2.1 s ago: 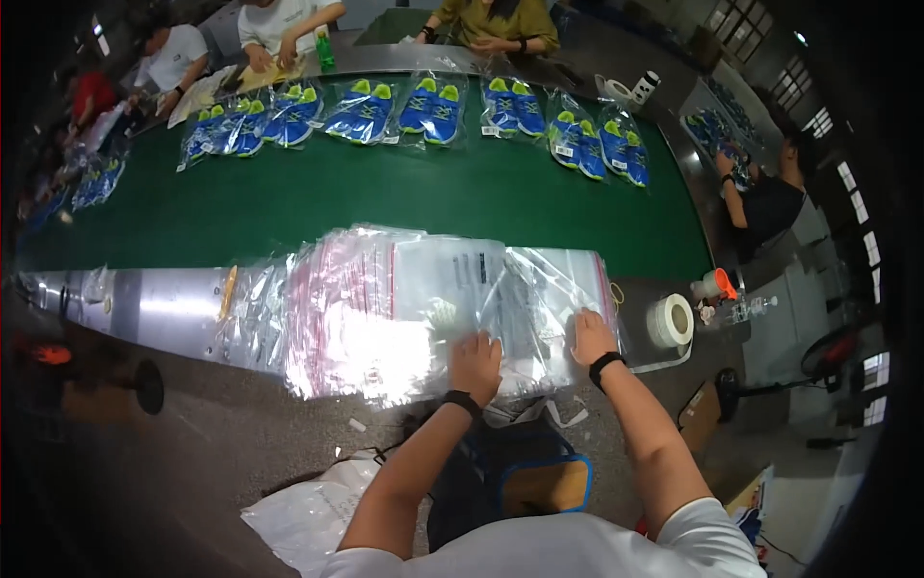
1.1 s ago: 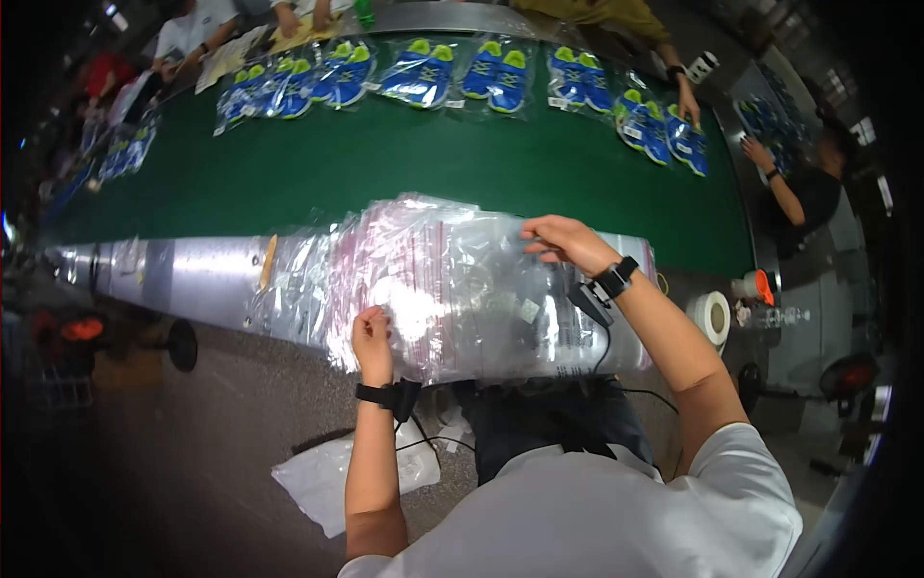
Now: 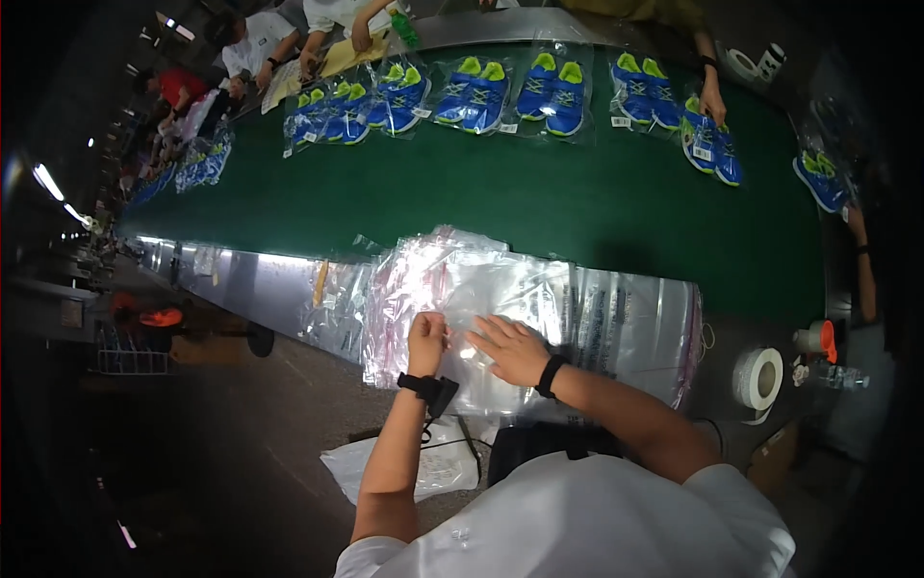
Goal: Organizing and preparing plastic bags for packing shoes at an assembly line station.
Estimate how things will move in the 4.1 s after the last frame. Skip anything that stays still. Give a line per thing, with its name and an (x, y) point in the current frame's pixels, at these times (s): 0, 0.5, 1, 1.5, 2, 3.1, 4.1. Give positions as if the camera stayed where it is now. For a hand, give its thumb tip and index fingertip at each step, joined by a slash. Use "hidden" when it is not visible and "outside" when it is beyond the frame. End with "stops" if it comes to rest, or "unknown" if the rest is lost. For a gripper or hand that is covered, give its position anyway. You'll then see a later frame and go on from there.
single clear plastic bag: (498, 306) (494, 326) (496, 333) (496, 333) (496, 333) hidden hidden
bundle of clear bags with pink strips: (448, 303) (448, 303) (448, 303) (448, 303) (448, 303) (435, 322) (428, 317)
left hand: (441, 319)/(442, 320) (477, 359)/(464, 321) (446, 340)/(433, 309) (465, 354)/(450, 322) (451, 409)/(425, 393) (407, 329)/(397, 330) (431, 338)/(438, 332)
right hand: (496, 362)/(475, 331) (503, 316)/(500, 298) (663, 341)/(668, 335) (672, 335)/(675, 319) (566, 393)/(555, 365) (479, 343)/(490, 313) (448, 338)/(463, 331)

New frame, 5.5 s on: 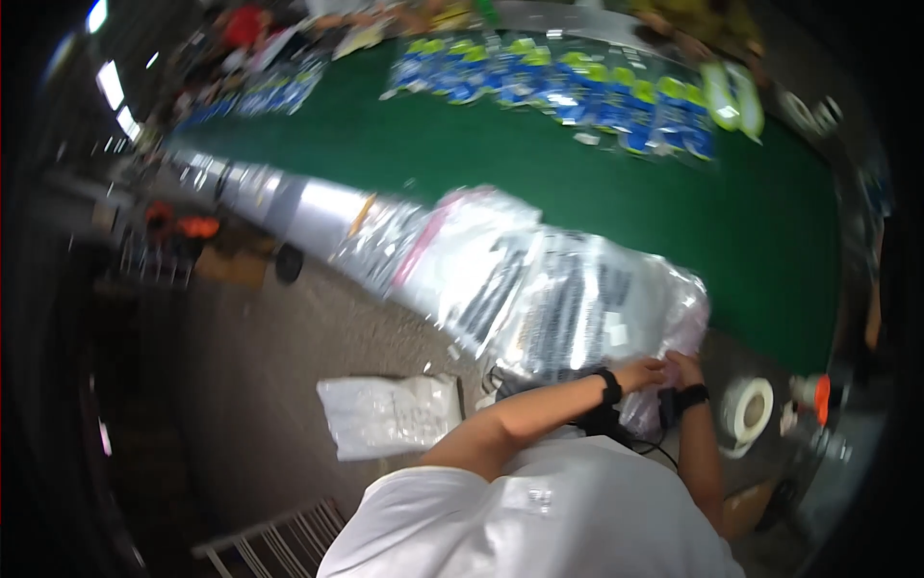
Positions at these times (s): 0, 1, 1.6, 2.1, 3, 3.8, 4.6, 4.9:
bundle of clear bags with pink strips: (577, 301) (564, 286) (558, 281) (552, 277) (554, 286) (570, 283) (570, 298) (585, 313)
few loose clear plastic bags: (378, 243) (378, 243) (378, 243) (378, 243) (378, 243) (378, 243) (378, 243) (371, 216)
left hand: (664, 379)/(667, 365) (574, 333)/(563, 296) (452, 246)/(440, 233) (462, 234)/(454, 221) (458, 235)/(458, 225) (653, 308)/(644, 295) (484, 259)/(487, 254) (376, 250)/(364, 243)
right hand: (668, 350)/(670, 348) (680, 340)/(681, 336) (681, 352)/(687, 351) (676, 347)/(682, 348) (664, 338)/(670, 341) (651, 316)/(646, 315) (629, 321)/(639, 312) (653, 340)/(660, 333)

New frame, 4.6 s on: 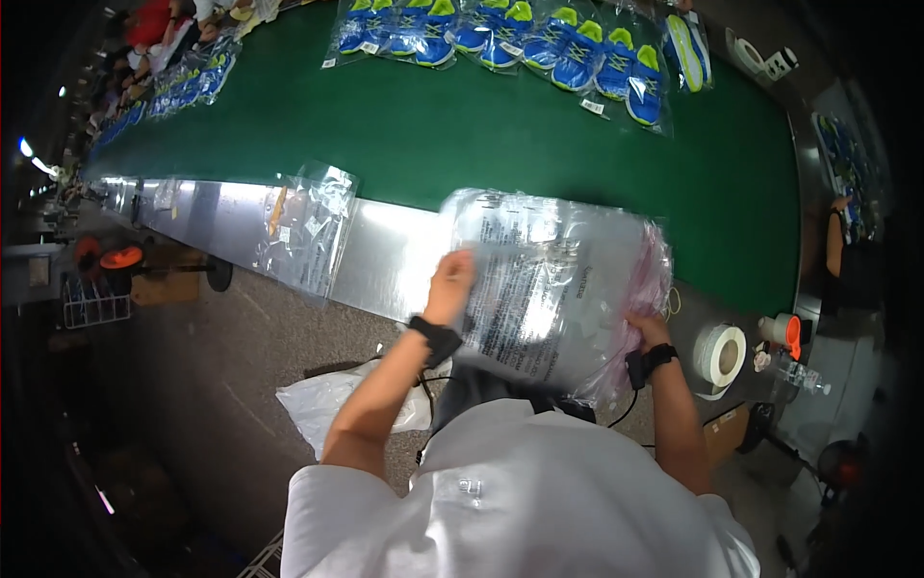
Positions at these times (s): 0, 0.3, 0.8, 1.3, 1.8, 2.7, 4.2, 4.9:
bundle of clear bags with pink strips: (556, 289) (566, 296) (580, 299) (557, 286) (550, 282) (540, 280) (459, 244) (286, 234)
few loose clear plastic bags: (308, 228) (313, 223) (318, 235) (300, 244) (324, 246) (305, 253) hidden hidden
orange utility knife: (276, 211) (276, 211) (269, 204) (265, 210) (275, 209) (255, 207) stops
left hand: (467, 270)/(468, 263) (324, 259)/(309, 252) (302, 245)/(281, 235) (341, 258)/(332, 253) (315, 241)/(311, 236) (295, 232)/(294, 232) (472, 274)/(459, 261) (259, 277)/(290, 265)
right hand: (626, 316)/(631, 301) (646, 327)/(650, 317) (652, 325)/(658, 317) (637, 310)/(644, 303) (631, 304)/(634, 299) (621, 300)/(626, 297) (476, 278)/(482, 263) (275, 285)/(271, 263)

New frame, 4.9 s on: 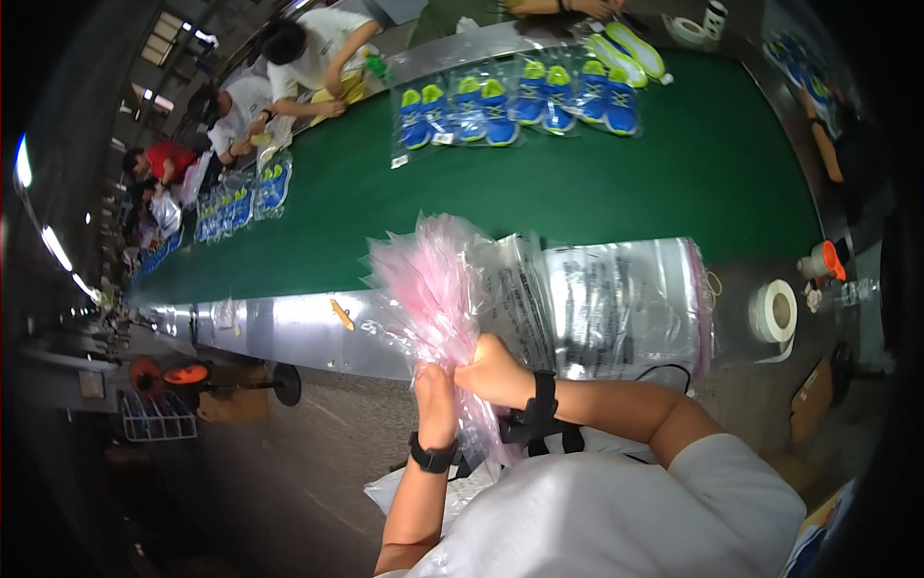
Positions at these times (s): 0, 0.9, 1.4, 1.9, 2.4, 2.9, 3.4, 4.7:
bundle of clear bags with pink strips: (445, 318) (211, 409) (180, 403) (154, 360) (149, 307) (156, 270) (152, 245) (172, 243)
left hand: (432, 362)/(448, 348) (220, 422)/(226, 412) (186, 407)/(191, 403) (151, 356)/(156, 350) (145, 297)/(149, 292) (151, 263)/(162, 258) (142, 233)/(147, 227) (181, 251)/(184, 247)
right hand: (444, 367)/(432, 348) (224, 428)/(220, 422) (186, 414)/(184, 411) (149, 359)/(146, 354) (141, 303)/(139, 299) (149, 268)/(148, 262) (146, 234)/(146, 233) (163, 227)/(163, 224)

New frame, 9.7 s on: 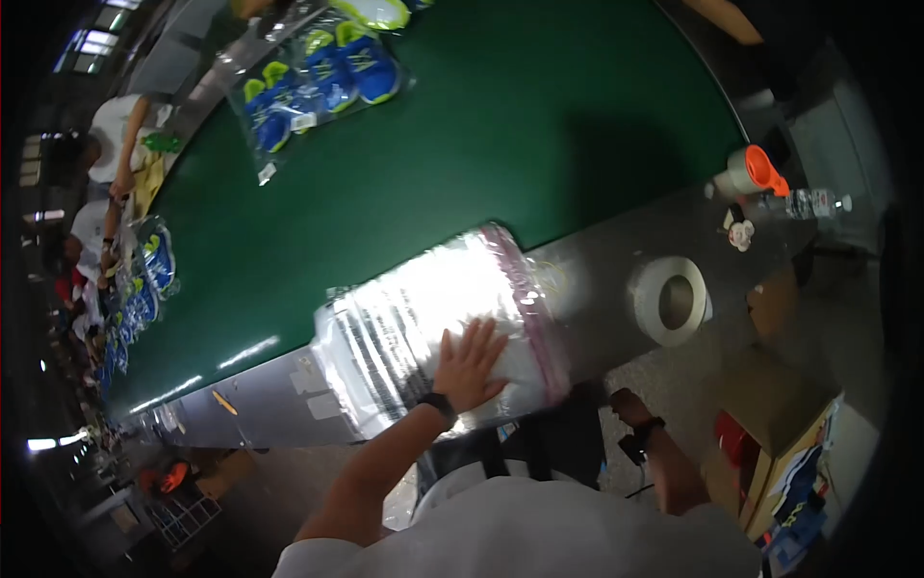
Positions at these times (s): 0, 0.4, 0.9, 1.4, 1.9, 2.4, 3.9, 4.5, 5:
blue stool with wooden seat: hidden (574, 467) (570, 432) (575, 413) hidden hidden hidden hidden hidden
roll of white labels with trailing strip: (668, 301) (668, 301) (668, 301) (668, 301) (654, 296) (613, 417) (654, 407) (641, 370) (630, 345)
left hand: (505, 382)/(502, 337) (479, 388)/(472, 343) (473, 383)/(463, 339) (469, 378)/(461, 335) (441, 405)/(444, 374) (541, 428)/(543, 395) (564, 439)/(563, 426) (544, 416)/(549, 413) (489, 418)/(482, 380)
right hand: (609, 402)/(607, 403) (570, 447)/(579, 440) (529, 406)/(534, 406) (584, 367)/(583, 362) (626, 326)/(634, 316) (628, 400)/(613, 397) (584, 430)/(580, 428) (562, 433)/(566, 433) (527, 394)/(540, 376)

